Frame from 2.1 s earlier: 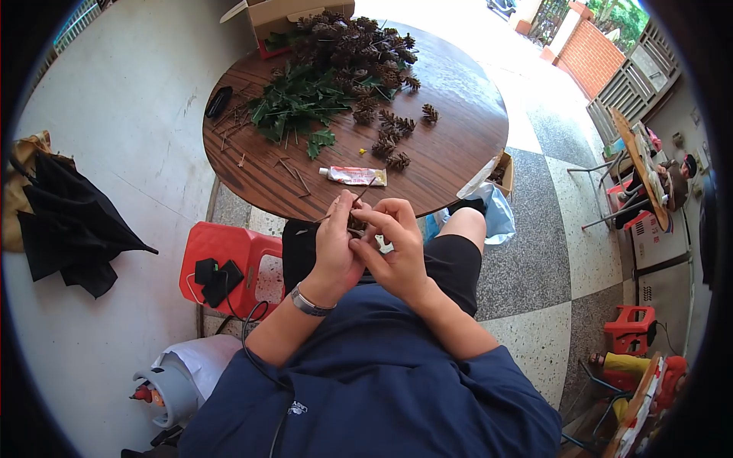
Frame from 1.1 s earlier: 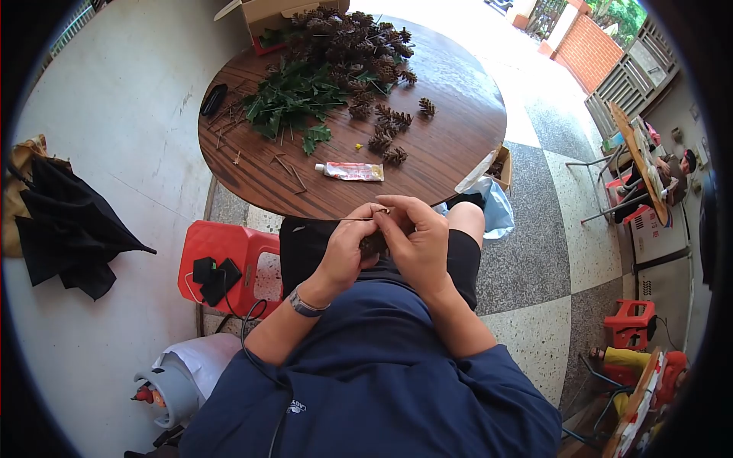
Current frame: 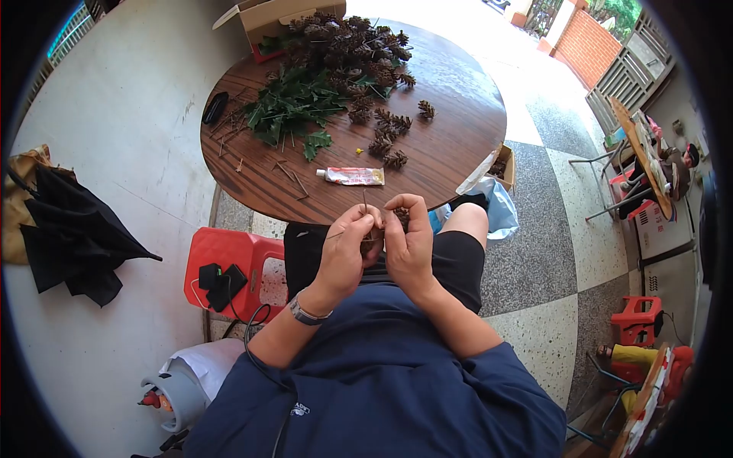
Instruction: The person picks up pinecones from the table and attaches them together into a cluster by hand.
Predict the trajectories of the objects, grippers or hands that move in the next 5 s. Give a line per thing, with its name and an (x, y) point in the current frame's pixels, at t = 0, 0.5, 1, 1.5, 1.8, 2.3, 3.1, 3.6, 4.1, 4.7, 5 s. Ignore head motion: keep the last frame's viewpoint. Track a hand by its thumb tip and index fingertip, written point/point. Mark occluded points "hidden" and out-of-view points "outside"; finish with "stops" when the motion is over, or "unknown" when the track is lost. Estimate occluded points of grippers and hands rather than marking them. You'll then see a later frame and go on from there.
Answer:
small brown pinecone sprig: (387, 227) (393, 235) (413, 228) (361, 230) (361, 248) (373, 233) (397, 241) (445, 175) (418, 110) (403, 108) (403, 108)
left hand: (368, 214)/(375, 224) (351, 211)/(363, 250) (316, 191)/(329, 215) (328, 202)/(349, 204) (308, 195)/(334, 209) (361, 210)/(367, 219) (383, 230)/(376, 259) (267, 168)/(280, 207) (229, 109)/(218, 114) (215, 99)/(215, 104) (220, 110)/(217, 108)
right hand: (388, 213)/(391, 206) (391, 217)/(392, 199) (417, 200)/(406, 190) (355, 236)/(360, 220) (368, 245)/(354, 253) (381, 236)/(383, 241) (406, 231)/(406, 253) (461, 151)/(438, 163) (412, 115)/(424, 106) (331, 45)/(347, 17) (305, 33)/(320, 9)

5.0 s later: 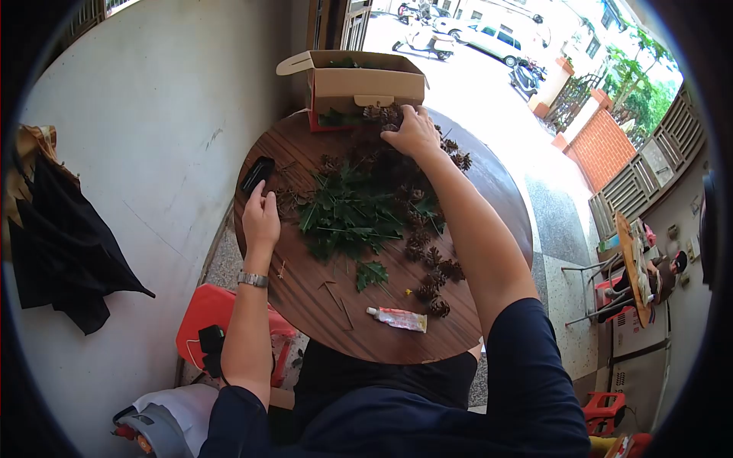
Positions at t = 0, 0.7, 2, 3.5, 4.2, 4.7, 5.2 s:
pinecone sprig with thin stems: hidden (425, 119) (436, 361) (452, 391) (433, 419) (445, 400) (424, 446)
left hand: (271, 194)/(264, 185) (276, 192)/(272, 191) (423, 356)/(417, 344) (443, 391)/(442, 394) (439, 425)/(415, 433) (445, 397)/(440, 407) (448, 424)/(425, 436)
right hand: (386, 136)/(407, 110) (428, 106)/(430, 104) (483, 345)/(459, 346) (472, 383)/(468, 372) (477, 358)/(477, 366) (447, 393)/(454, 379) (485, 367)/(466, 385)

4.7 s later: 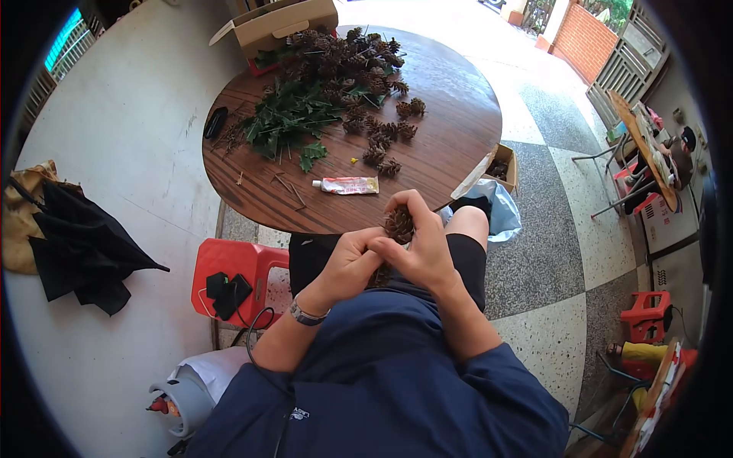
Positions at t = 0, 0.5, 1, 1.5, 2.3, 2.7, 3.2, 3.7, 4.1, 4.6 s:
pinecone sprig with thin stems: (389, 243) (353, 294) (333, 210) (347, 224) (365, 227) (358, 243) (357, 269) (338, 227) (361, 227) (377, 233)
left hand: (387, 238)/(391, 258) (372, 253)/(359, 283) (313, 182)/(328, 189) (328, 196)/(341, 202) (367, 215)/(373, 203) (360, 210)/(372, 218) (357, 216)/(356, 254) (314, 188)/(333, 206) (339, 199)/(354, 210) (365, 215)/(368, 229)
right hand: (380, 227)/(393, 214) (421, 187)/(410, 218) (355, 106)/(370, 84) (355, 219)/(351, 197) (386, 217)/(382, 199) (396, 216)/(384, 208) (388, 203)/(379, 235) (437, 202)/(432, 219) (356, 234)/(372, 223) (381, 213)/(386, 212)

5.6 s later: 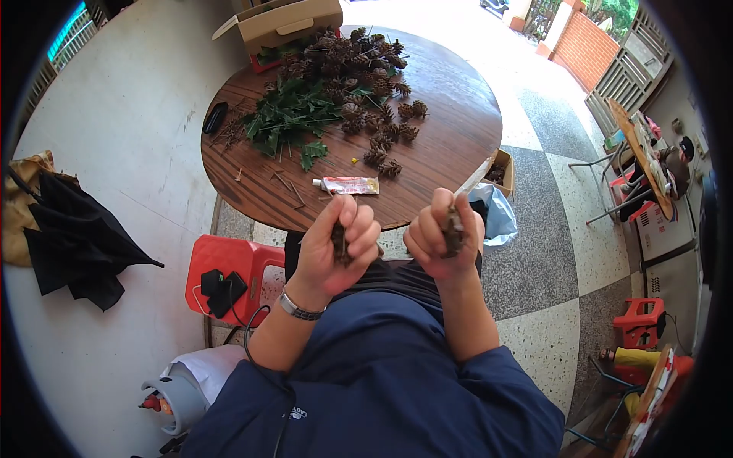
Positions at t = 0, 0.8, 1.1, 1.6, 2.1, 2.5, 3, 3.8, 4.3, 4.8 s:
pinecone sprig with thin stems: (341, 244) (366, 224) (401, 227) (393, 223) (398, 231) (394, 239) (427, 246) (382, 236) (395, 240) (392, 251)
left hand: (335, 197)/(345, 220) (325, 191)/(341, 204) (321, 192)/(330, 204) (362, 232)/(363, 213) (375, 228)/(371, 237) (372, 238)/(363, 263) (322, 186)/(333, 208) (325, 199)/(347, 210) (365, 215)/(369, 229) (373, 226)/(372, 249)
right hand: (463, 191)/(451, 225) (361, 226)/(363, 215) (386, 226)/(389, 214) (383, 220)/(390, 207) (381, 227)/(388, 216) (382, 247)/(383, 242) (423, 212)/(413, 230) (372, 243)/(373, 235) (383, 245)/(388, 235) (375, 263)/(380, 253)

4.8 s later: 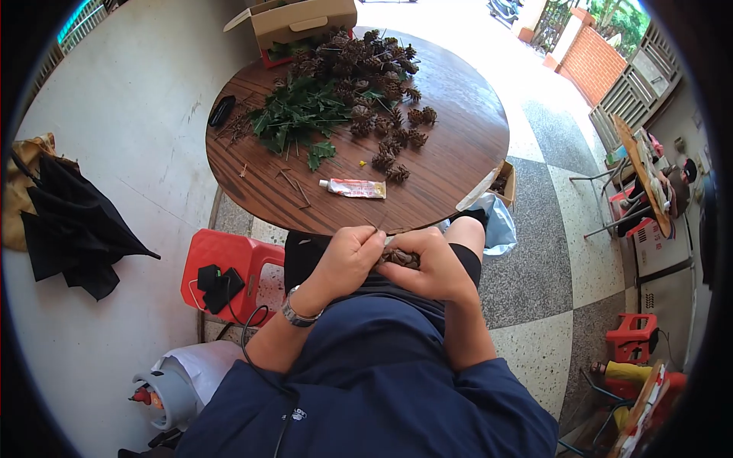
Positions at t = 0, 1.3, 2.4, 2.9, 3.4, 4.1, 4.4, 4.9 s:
pinecone sprig with thin stems: (399, 258) (409, 114) hidden hidden hidden hidden hidden hidden
large bunch of pinecones: hidden hidden hidden hidden (336, 49) (355, 14) (300, 57) (354, 168)
left hand: (381, 232)/(378, 254) (248, 103)/(240, 100) (262, 130)/(257, 123) (313, 143)/(295, 121) (310, 155)/(303, 141) (319, 115)/(284, 95) (296, 78)/(296, 64) (350, 194)/(370, 178)
right hand: (382, 269)/(387, 259) (412, 89)/(427, 98) (357, 4)/(359, 6) (345, 18)/(353, 21) (334, 54)/(347, 45) (362, 7)/(371, 4) (315, 67)/(319, 56) (364, 192)/(376, 163)

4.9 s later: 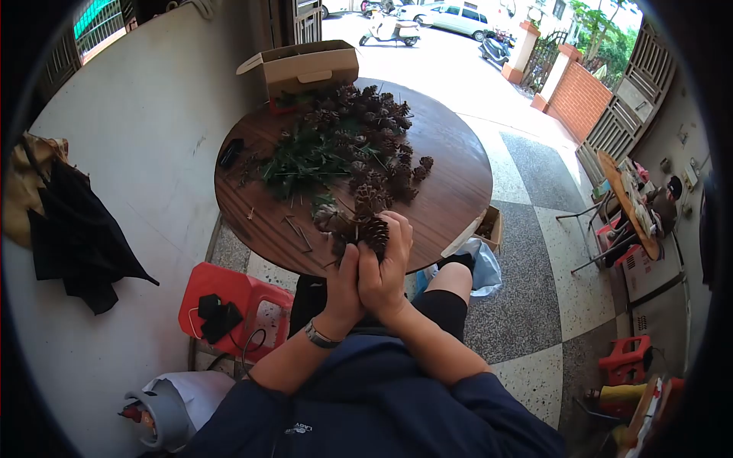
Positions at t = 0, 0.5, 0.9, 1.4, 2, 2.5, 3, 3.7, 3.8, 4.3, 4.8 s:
large bunch of pinecones: (355, 222) (365, 247) (346, 251) (372, 277) (368, 299) (366, 299) (363, 298) (367, 318) (365, 318) (366, 332) (361, 320)
left hand: (350, 243)/(367, 230) (370, 266)/(370, 248) (351, 265)/(360, 255) (378, 290)/(385, 273) (375, 297)/(378, 279) (363, 293)/(374, 283) (342, 286)/(359, 284) (361, 312)/(377, 305) (358, 306)/(378, 301) (349, 318)/(368, 326) (344, 304)/(365, 302)
right hand: (363, 243)/(374, 219) (382, 259)/(372, 248) (357, 287)/(361, 267) (414, 264)/(415, 228) (380, 296)/(387, 265) (400, 285)/(392, 267) (407, 280)/(415, 260) (397, 305)/(388, 288) (395, 304)/(385, 293) (380, 293)/(374, 308) (434, 276)/(419, 278)

